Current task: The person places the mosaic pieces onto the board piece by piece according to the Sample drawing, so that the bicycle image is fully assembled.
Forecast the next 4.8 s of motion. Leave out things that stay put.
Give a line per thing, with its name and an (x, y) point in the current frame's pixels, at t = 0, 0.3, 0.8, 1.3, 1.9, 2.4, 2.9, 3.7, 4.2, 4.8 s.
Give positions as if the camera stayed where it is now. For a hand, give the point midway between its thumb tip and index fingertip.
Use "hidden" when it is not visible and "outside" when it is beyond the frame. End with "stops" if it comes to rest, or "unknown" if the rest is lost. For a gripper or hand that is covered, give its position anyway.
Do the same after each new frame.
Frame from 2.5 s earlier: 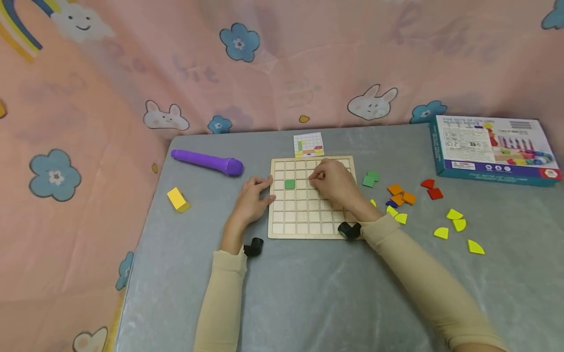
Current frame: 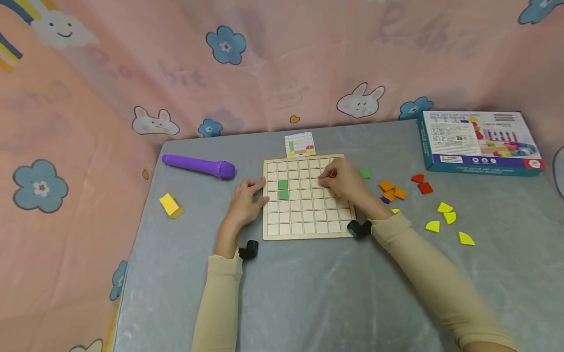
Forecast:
green square tile: (365, 174) (365, 174) (366, 173) (316, 186) (283, 204) stops
yellow quarter-circle tile: (364, 203) (364, 203) (364, 203) (364, 203) (364, 203) (364, 203) (364, 203) (364, 203) (339, 183) (295, 183)
right hand: (326, 181) (354, 175) (366, 174) (322, 182) (289, 200) (290, 203) (314, 200) (371, 207) (347, 184) (302, 183)

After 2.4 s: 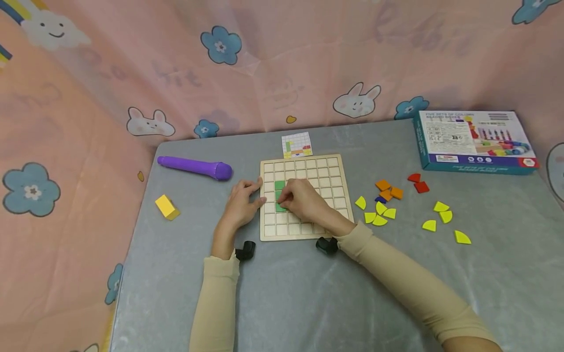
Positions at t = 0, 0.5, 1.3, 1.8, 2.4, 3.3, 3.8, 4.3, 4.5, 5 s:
yellow quarter-circle tile: (360, 202) (360, 202) (361, 203) (336, 183) (292, 184) stops
yellow quarter-circle tile: (381, 208) (381, 208) (381, 208) (381, 208) (381, 208) (381, 208) (381, 208) (381, 208) (381, 208) (369, 191)
right hand: (287, 203) (311, 200) (368, 206) (344, 184) (299, 183) (302, 186) (350, 189) (381, 205) (384, 209) (369, 194)

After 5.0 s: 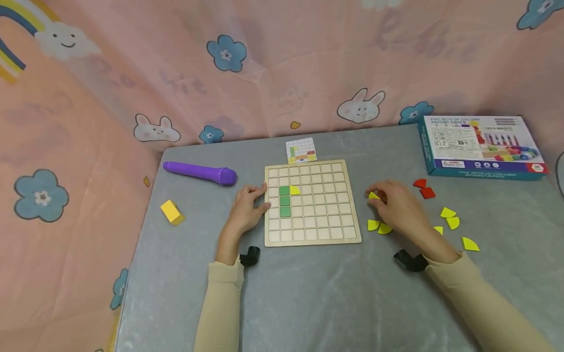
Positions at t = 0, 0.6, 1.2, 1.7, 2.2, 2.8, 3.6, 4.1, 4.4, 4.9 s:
yellow quarter-circle tile: (374, 197) (314, 197) (274, 224) stops
yellow quarter-circle tile: (384, 229) (384, 229) (384, 229) (384, 229) (384, 229) (385, 227) (382, 214) (327, 212) (304, 218) (286, 222)
right hand: (374, 199) (317, 199) (280, 221) (281, 222) (320, 214) (380, 224) (379, 214) (328, 216) (307, 222) (293, 217)

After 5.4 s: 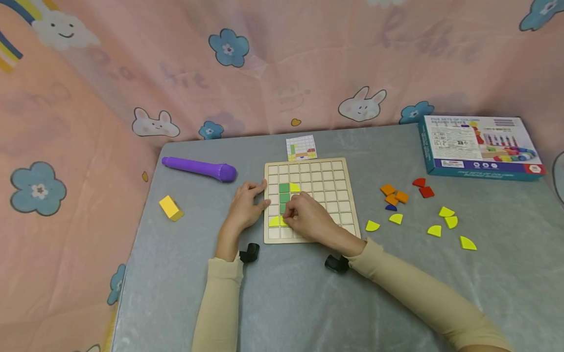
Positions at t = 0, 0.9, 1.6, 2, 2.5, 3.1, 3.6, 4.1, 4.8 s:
yellow quarter-circle tile: (372, 226) (369, 228) (367, 224) (327, 213) (274, 226) (275, 233) stops
yellow quarter-circle tile: (397, 219) (397, 219) (397, 219) (397, 219) (397, 219) (397, 219) (397, 219) (397, 219) (378, 212)
right hand: (295, 220) (368, 218) (373, 223) (333, 216) (282, 228) (282, 229) (313, 219) (390, 214) (383, 213)

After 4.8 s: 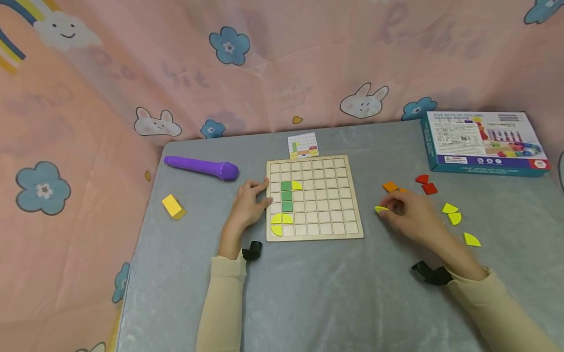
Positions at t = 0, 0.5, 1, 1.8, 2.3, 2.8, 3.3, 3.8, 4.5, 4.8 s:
yellow quarter-circle tile: (381, 209) (306, 223) (287, 230) stops
orange square tile: (390, 187) (390, 187) (390, 187) (390, 187) (389, 187) (370, 182) (313, 203) (300, 218) stops
right hand: (385, 210) (313, 220) (297, 226) (330, 204) (395, 183) (374, 180) (321, 200) (307, 215) (366, 196) (405, 193)

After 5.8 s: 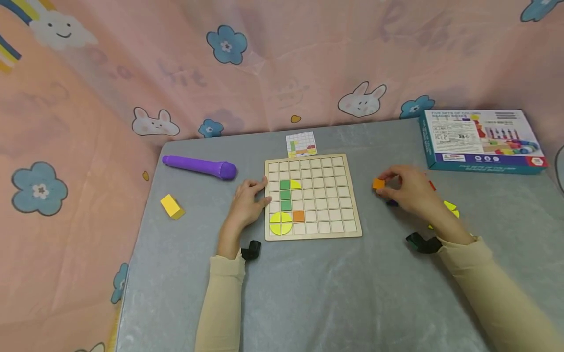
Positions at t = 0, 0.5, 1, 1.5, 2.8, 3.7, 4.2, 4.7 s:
orange square tile: (378, 184) (321, 206) (310, 214) stops
orange square tile: (393, 194) (393, 194) (393, 194) (393, 194) (380, 190) (323, 213) stops
right hand: (384, 186) (329, 207) (318, 216) (331, 212) (384, 192) (328, 215) (340, 211) (387, 203)

